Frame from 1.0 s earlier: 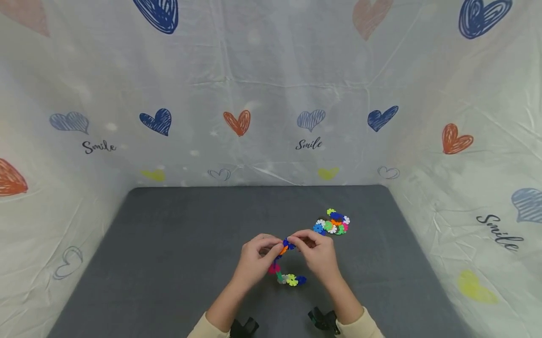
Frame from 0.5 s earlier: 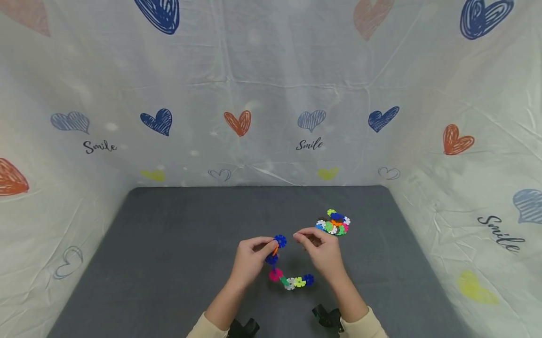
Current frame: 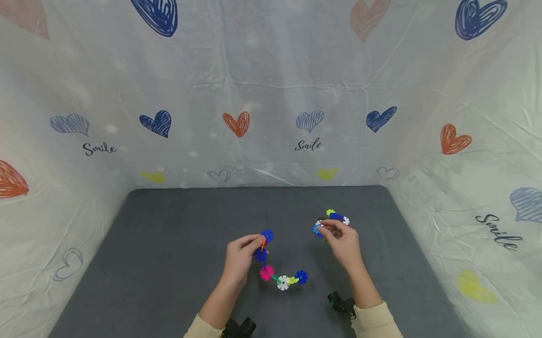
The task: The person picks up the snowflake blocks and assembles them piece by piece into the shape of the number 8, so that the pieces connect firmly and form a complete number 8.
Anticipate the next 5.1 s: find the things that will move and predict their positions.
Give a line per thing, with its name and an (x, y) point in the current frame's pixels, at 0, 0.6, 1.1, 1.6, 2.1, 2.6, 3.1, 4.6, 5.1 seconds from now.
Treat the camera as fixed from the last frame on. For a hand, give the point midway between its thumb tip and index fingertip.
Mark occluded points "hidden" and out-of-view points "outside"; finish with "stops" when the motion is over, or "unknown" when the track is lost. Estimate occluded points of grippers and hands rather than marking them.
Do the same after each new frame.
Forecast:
green snowflake block: (339, 230) (339, 230) (339, 230) (342, 231) (329, 225) (301, 230) (286, 239) (274, 235) (275, 235)
right hand: (317, 227) (336, 229) (339, 232) (348, 233) (331, 227) (302, 233) (287, 241) (324, 226) (340, 232)

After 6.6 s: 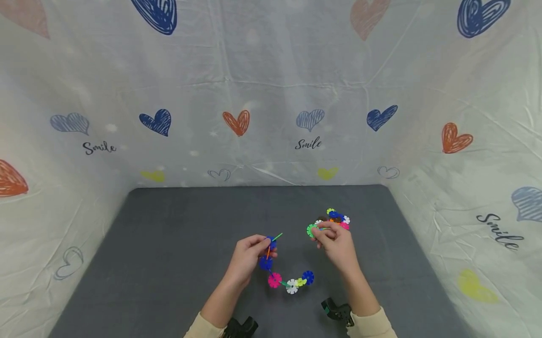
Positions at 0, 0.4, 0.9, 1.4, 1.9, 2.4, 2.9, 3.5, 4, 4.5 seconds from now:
curved chain of multicolored snowflake blocks: (274, 280) (273, 281) (270, 274) (268, 275) (282, 276) (287, 280) (288, 272) (288, 272) (283, 276) (280, 281)
green snowflake block: (278, 237) (281, 239) (283, 240) (283, 242) (283, 244) (278, 249) (266, 244) (265, 244) (267, 246) (268, 247)
green snowflake block: (312, 231) (296, 235) (292, 236) (291, 238) (288, 236) (282, 239) (266, 234) (265, 233) (269, 235) (270, 237)
green snowflake block: hidden (343, 236) (343, 236) (343, 236) (343, 236) (343, 236) (343, 236) (342, 235) (314, 225) (290, 232)
right hand: (311, 229) (295, 234) (292, 237) (291, 239) (292, 234) (295, 233) (346, 231) (346, 240) (315, 228) (293, 235)

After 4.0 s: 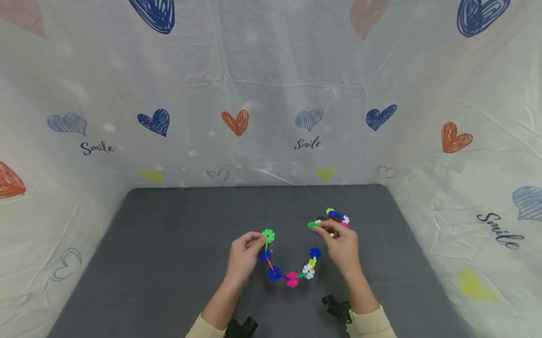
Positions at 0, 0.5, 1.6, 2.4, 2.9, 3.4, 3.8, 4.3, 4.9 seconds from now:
curved chain of multicolored snowflake blocks: (283, 277) (280, 282) (274, 293) (272, 273) (275, 272) (275, 277) (272, 269) (278, 279) (293, 291)
green snowflake block: (267, 246) (268, 248) (269, 254) (256, 247) (258, 247) (261, 248) (265, 254) (270, 262) (276, 272)
green snowflake block: (268, 236) (270, 237) (276, 245) (256, 236) (258, 236) (263, 237) (270, 241) (272, 245) (275, 263)
green snowflake block: (313, 225) (290, 233) (284, 243) (261, 230) (263, 229) (272, 232) (279, 239) (281, 244) (279, 253)
white snowflake block: (331, 236) (331, 236) (331, 236) (331, 236) (337, 237) (307, 229) (290, 236) (289, 238) (283, 242)
left hand: (265, 238) (268, 239) (274, 244) (255, 234) (257, 236) (263, 238) (271, 242) (274, 247) (281, 245)
right hand: (314, 228) (293, 235) (285, 245) (332, 237) (339, 237) (309, 229) (292, 236) (292, 241) (286, 240)

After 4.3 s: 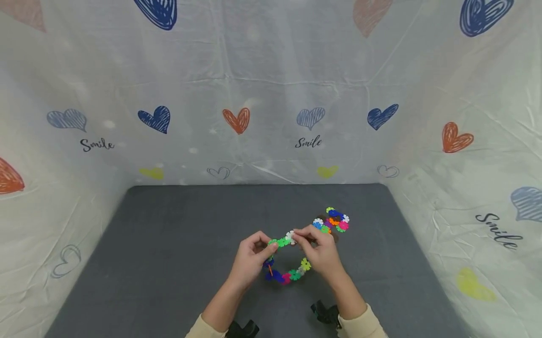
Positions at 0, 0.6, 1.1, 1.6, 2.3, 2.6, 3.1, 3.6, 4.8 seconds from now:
curved chain of multicolored snowflake blocks: (279, 277) (293, 289) (293, 287) (292, 285) (290, 284) (289, 287) (287, 287) (281, 293) (277, 300)
green snowflake block: (270, 260) (277, 270) (270, 267) (270, 266) (269, 266) (268, 268) (266, 268) (265, 270) (262, 272)
green snowflake block: (273, 243) (275, 261) (266, 257) (265, 256) (264, 256) (264, 257) (263, 256) (264, 259) (264, 261)
green snowflake block: (283, 242) (280, 252) (269, 247) (269, 246) (268, 246) (268, 247) (266, 247) (269, 249) (269, 251)
white snowflake block: (290, 237) (285, 241) (272, 236) (271, 236) (270, 237) (271, 238) (271, 238) (274, 240) (276, 243)
green snowflake block: (325, 229) (325, 229) (325, 229) (325, 229) (326, 232) (327, 232) (305, 231) (285, 240) (286, 243)
right hand: (292, 240) (287, 238) (331, 226) (326, 231) (327, 231) (330, 232) (308, 232) (287, 241) (286, 244)

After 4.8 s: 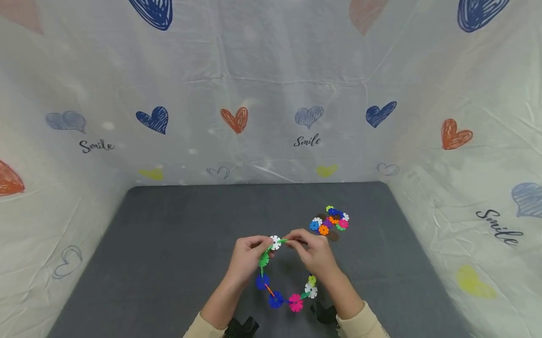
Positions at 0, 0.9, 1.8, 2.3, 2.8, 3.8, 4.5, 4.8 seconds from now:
curved chain of multicolored snowflake blocks: (276, 300) (287, 277) (280, 284) (272, 289) (283, 283) (289, 289) stops
green snowflake block: (262, 271) (271, 268) (265, 270) (261, 272) (269, 271) (273, 284) stops
green snowflake block: (263, 260) (264, 259) (261, 259) (261, 262) (266, 260) (266, 277) stops
green snowflake block: (268, 251) (264, 247) (263, 249) (265, 250) (267, 251) (265, 266) stops
white snowflake block: (275, 242) (266, 237) (267, 239) (270, 242) (272, 240) (265, 258) stops
green snowflake block: (284, 241) (271, 230) (276, 234) (279, 239) (279, 236) (269, 249) stops
brown snowflake block: (334, 236) (337, 235) (301, 232) (289, 237) (288, 232) (275, 241) stops
right hand: (285, 243) (332, 235) (298, 230) (283, 236) (292, 228) (320, 223) (324, 232) (321, 229)

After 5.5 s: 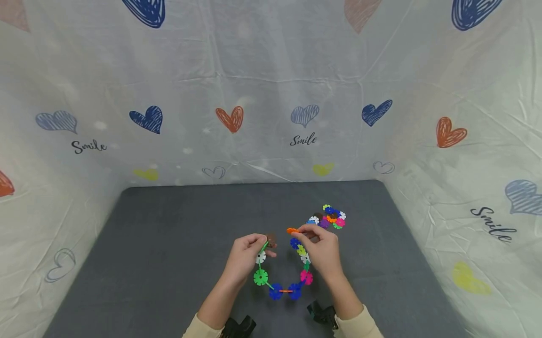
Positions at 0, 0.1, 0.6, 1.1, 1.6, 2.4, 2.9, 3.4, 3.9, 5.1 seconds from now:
curved chain of multicolored snowflake blocks: (285, 292) (286, 292) (282, 295) (281, 296) (280, 300) (282, 300) (282, 287) (285, 288) (284, 290) (285, 278)
brown snowflake block: (270, 239) (270, 240) (270, 241) (270, 241) (272, 245) (274, 247) (265, 241) (264, 241) (263, 242) (258, 235)
orange snowflake block: (292, 230) (288, 233) (282, 240) (283, 241) (282, 243) (283, 245) (274, 239) (274, 239) (272, 239) (265, 230)
left hand: (269, 240) (269, 240) (269, 239) (269, 241) (271, 244) (274, 245) (264, 241) (263, 241) (263, 241) (256, 233)
right hand: (293, 234) (289, 236) (282, 242) (284, 243) (282, 244) (283, 246) (303, 223) (309, 223) (309, 232) (301, 227)

